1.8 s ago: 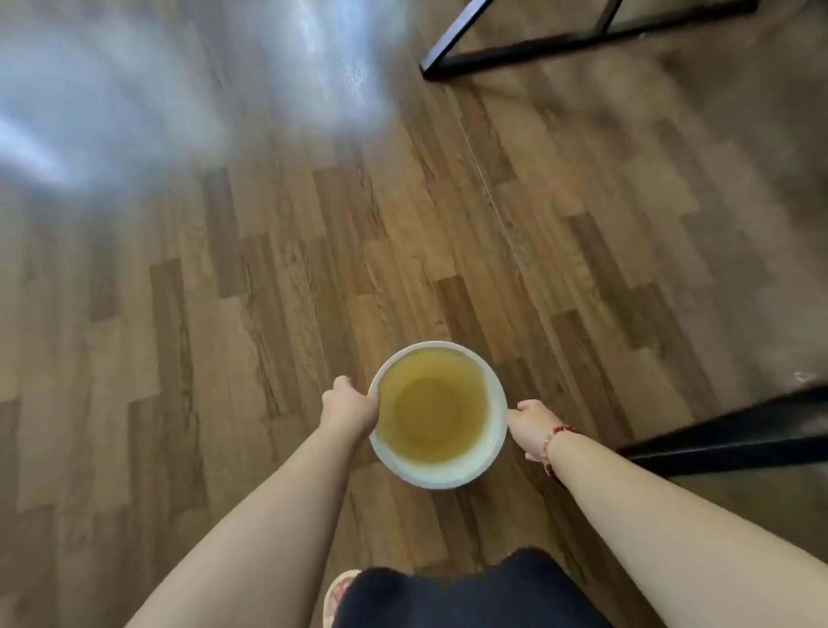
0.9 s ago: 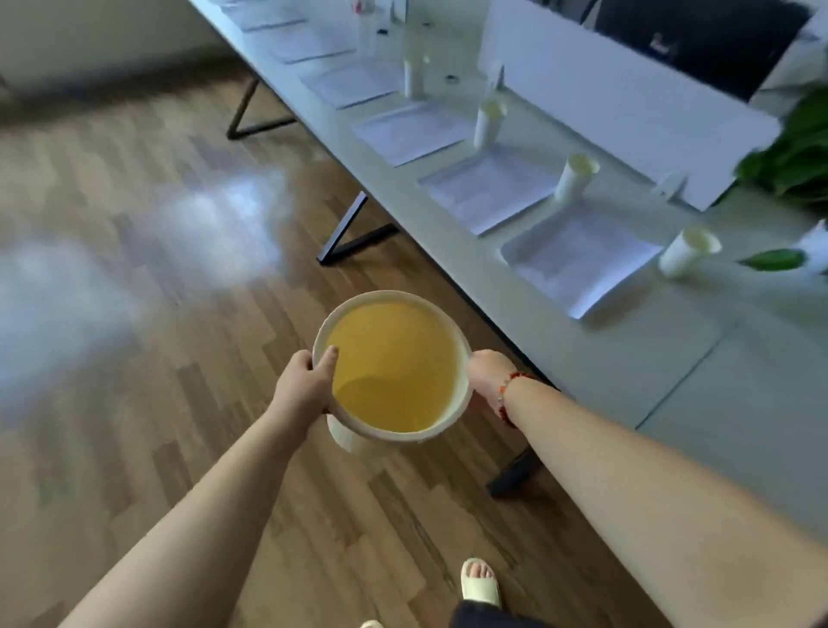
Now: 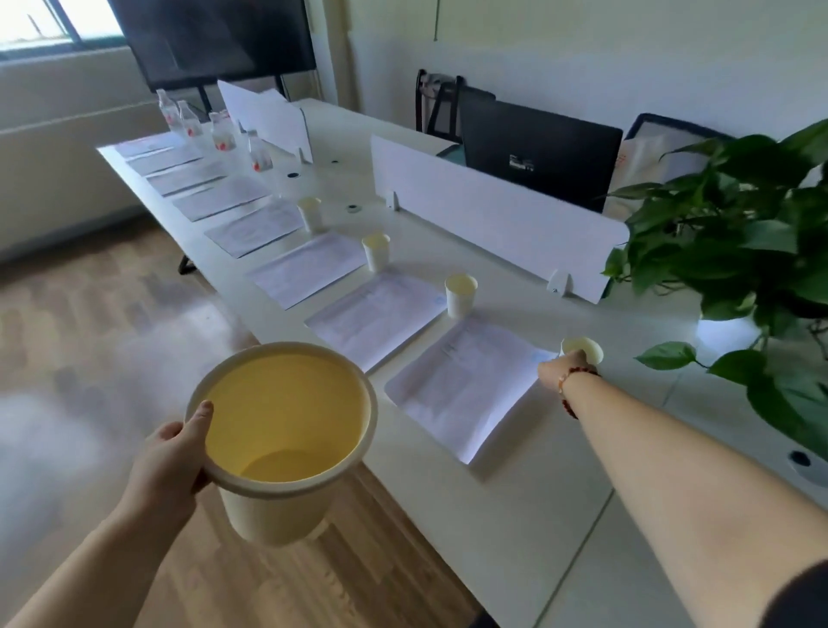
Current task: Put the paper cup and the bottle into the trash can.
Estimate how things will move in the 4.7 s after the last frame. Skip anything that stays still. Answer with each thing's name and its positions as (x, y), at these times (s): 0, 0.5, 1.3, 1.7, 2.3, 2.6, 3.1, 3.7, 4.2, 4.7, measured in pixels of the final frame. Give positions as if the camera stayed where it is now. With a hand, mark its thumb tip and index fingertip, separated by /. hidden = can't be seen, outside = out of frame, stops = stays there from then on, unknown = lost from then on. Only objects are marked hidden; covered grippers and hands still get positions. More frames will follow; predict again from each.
cream plastic trash can: (282, 438) (244, 403) (201, 324) (195, 308) (175, 284) (153, 261) (160, 253) (132, 237) (119, 223) (122, 213)
white paper cup: (581, 355) (579, 353) (479, 262) (464, 286) (438, 234) (390, 201) (379, 244) (334, 182) (307, 181) (315, 209)
left hand: (210, 398)/(217, 419) (169, 366)/(178, 387) (142, 289)/(152, 311) (136, 271)/(143, 291) (119, 251)/(125, 268) (105, 230)/(110, 246) (111, 222)/(116, 241) (85, 211)/(90, 226) (80, 199)/(86, 213) (82, 192)/(87, 205)
right hand: (538, 364)/(568, 361) (563, 366)/(582, 356) (478, 269)/(472, 275) (455, 289)/(458, 292) (422, 261)/(421, 253) (378, 218)/(374, 218) (362, 248)/(370, 251) (317, 189)/(321, 197) (293, 184)/(291, 190) (298, 211)/(299, 214)

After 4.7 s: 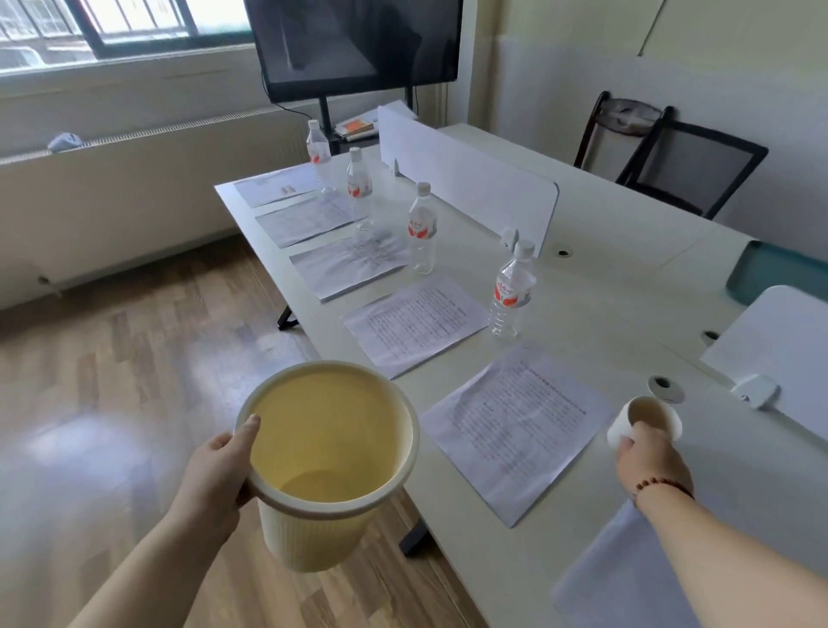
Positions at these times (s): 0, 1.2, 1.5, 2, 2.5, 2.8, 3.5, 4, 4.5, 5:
cream plastic trash can: (326, 457) (244, 350) (265, 329) (269, 324) (211, 309) (183, 296) (201, 269) (208, 248) (174, 226) (165, 218)
white paper cup: (646, 422) (253, 384) (328, 415) stops
clear bottle with red label: (512, 291) (512, 291) (512, 291) (508, 290) (358, 213) (266, 267) (234, 256) stops
clear bottle with red label: (422, 229) (422, 229) (422, 229) (422, 229) (422, 229) (422, 229) (422, 229) (403, 223) (189, 162) (120, 132)
left hand: (258, 414)/(263, 438) (193, 306)/(206, 335) (214, 277)/(224, 312) (218, 279)/(226, 299) (159, 265)/(174, 293) (131, 250)/(150, 276) (160, 225)/(171, 246) (168, 211)/(176, 228) (137, 186)/(150, 205) (131, 182)/(143, 200)
right hand: (632, 441)/(637, 449) (252, 368)/(275, 392) (433, 270)/(446, 243) (501, 254)/(511, 240) (320, 163)/(335, 139) (211, 203)/(220, 182) (269, 207)/(277, 191) (402, 196)/(415, 181) (175, 104)/(171, 97) (190, 165)/(200, 153)

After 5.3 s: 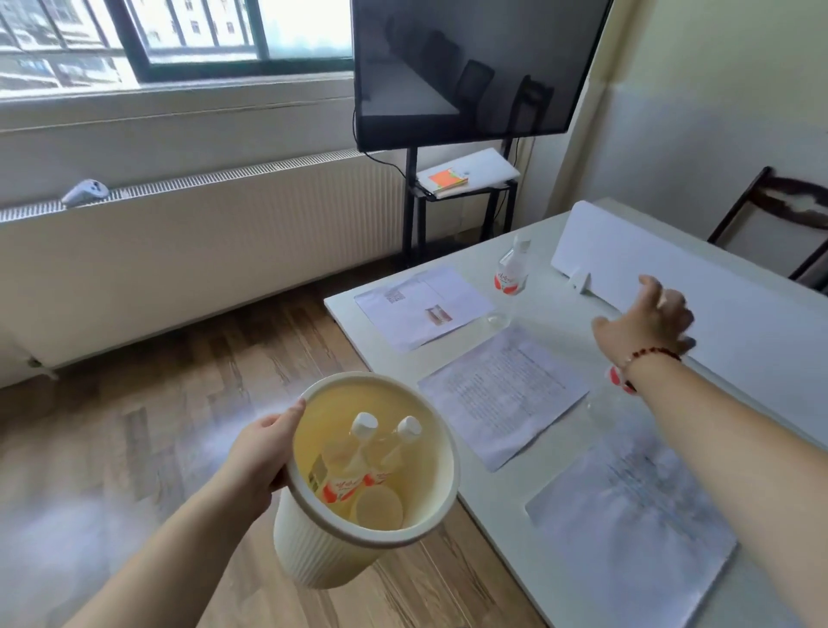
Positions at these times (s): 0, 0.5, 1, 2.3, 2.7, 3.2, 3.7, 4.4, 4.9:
cream plastic trash can: (366, 473) (360, 446) (359, 415) (271, 317) (272, 314) (265, 308) (232, 309) (226, 351) (246, 394)
clear bottle with red label: (618, 378) (587, 287) (351, 413) (278, 487) stops
clear bottle with red label: (510, 280) (510, 280) (510, 280) (510, 280) (494, 282) (338, 227) (322, 310) (304, 457) (304, 457)
left hand: (302, 398)/(316, 427) (292, 385)/(313, 416) (290, 361)/(313, 391) (216, 274)/(232, 299) (213, 275)/(230, 300) (205, 268)/(226, 294) (156, 274)/(186, 295) (152, 320)/(181, 343) (188, 374)/(187, 399)
right hand: (605, 324)/(643, 288) (589, 283)/(600, 257) (376, 351)/(368, 332) (488, 242)/(516, 228) (484, 242)/(483, 228) (352, 150)/(337, 138) (282, 206)/(261, 197) (268, 328)/(276, 338) (295, 382)/(291, 388)

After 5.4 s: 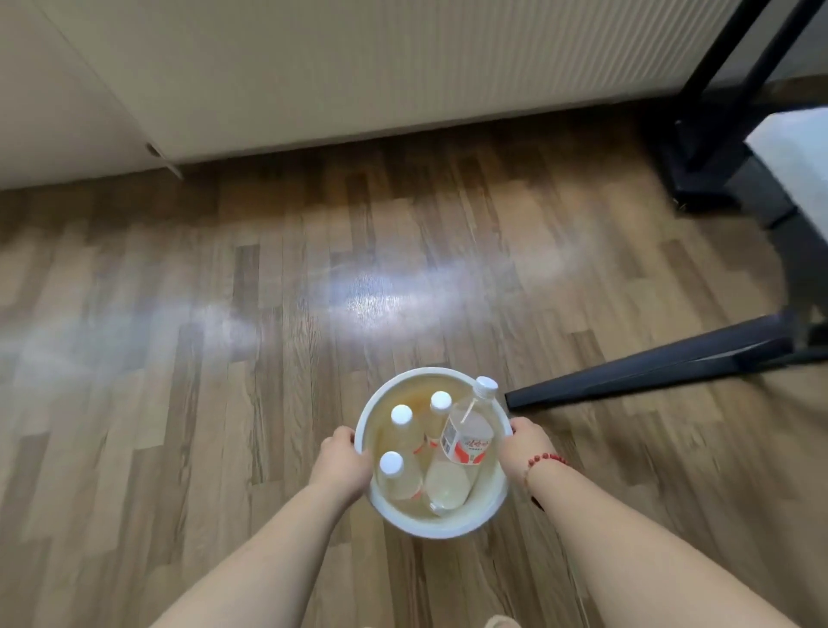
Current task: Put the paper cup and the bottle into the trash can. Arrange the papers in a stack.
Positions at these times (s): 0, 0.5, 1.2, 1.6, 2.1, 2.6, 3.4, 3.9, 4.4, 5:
left hand: (368, 444)/(362, 444) (389, 462)/(386, 440) (343, 324)/(358, 354) unknown
right hand: (491, 437)/(487, 444) (470, 438)/(469, 435) (527, 352)/(514, 326) unknown

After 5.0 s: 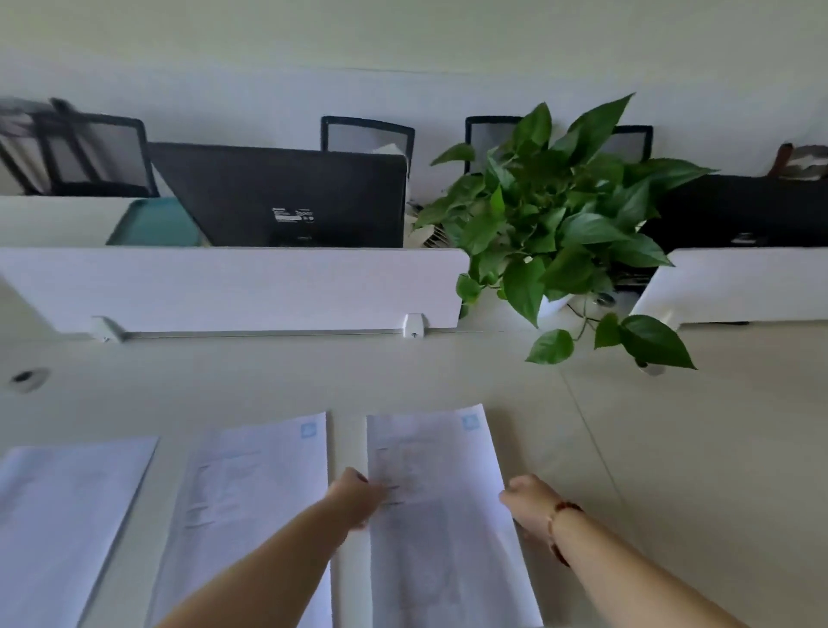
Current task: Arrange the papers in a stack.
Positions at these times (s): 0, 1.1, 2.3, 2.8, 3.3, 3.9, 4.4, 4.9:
printed sheet with blue logo: (442, 518) (270, 521) (48, 551) (1, 553) outside outside outside outside
left hand: (384, 492)/(373, 497) (196, 503)/(200, 512) outside outside outside outside outside outside
right hand: (508, 499)/(513, 503) (328, 494)/(331, 501) (141, 515)/(141, 509) (42, 560)/(62, 540) (43, 528)/(56, 525) outside outside outside

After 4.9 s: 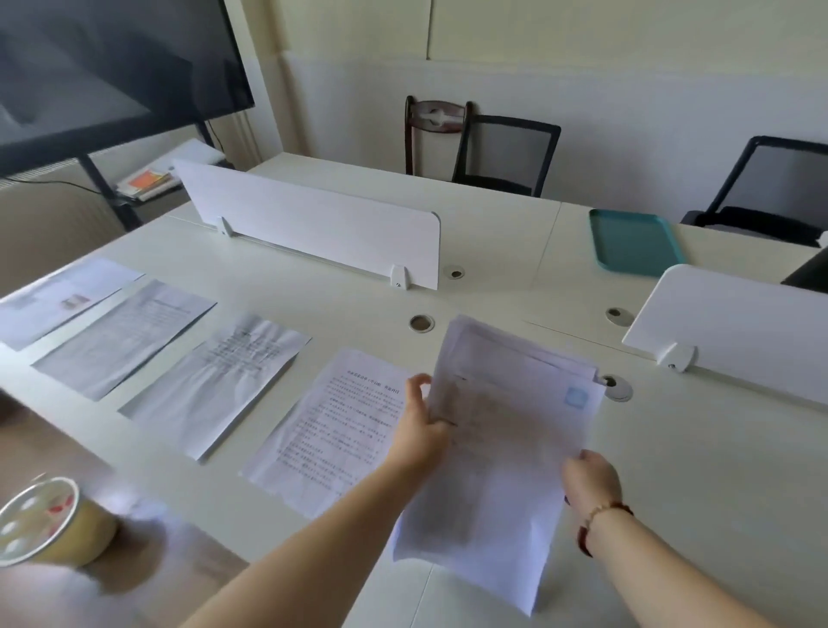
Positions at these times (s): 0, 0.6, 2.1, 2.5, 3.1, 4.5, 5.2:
printed sheet with blue logo: (502, 456) (466, 416) (499, 457) (388, 421) (367, 420) (277, 340) (213, 370)
white sheet with printed text: (334, 434) (334, 434) (334, 434) (334, 434) (334, 434) (237, 431) hidden
left hand: (436, 435)/(441, 393) (392, 405)/(428, 380) (455, 430)/(459, 431) (353, 385)/(365, 389) (317, 408)/(331, 407) (231, 321)/(242, 319) (182, 347)/(202, 339)
right hand: (572, 469)/(561, 472) (545, 450)/(530, 418) (581, 491)/(582, 474) (450, 454)/(437, 437) (413, 453)/(402, 447) (309, 361)/(325, 355) (241, 373)/(256, 369)

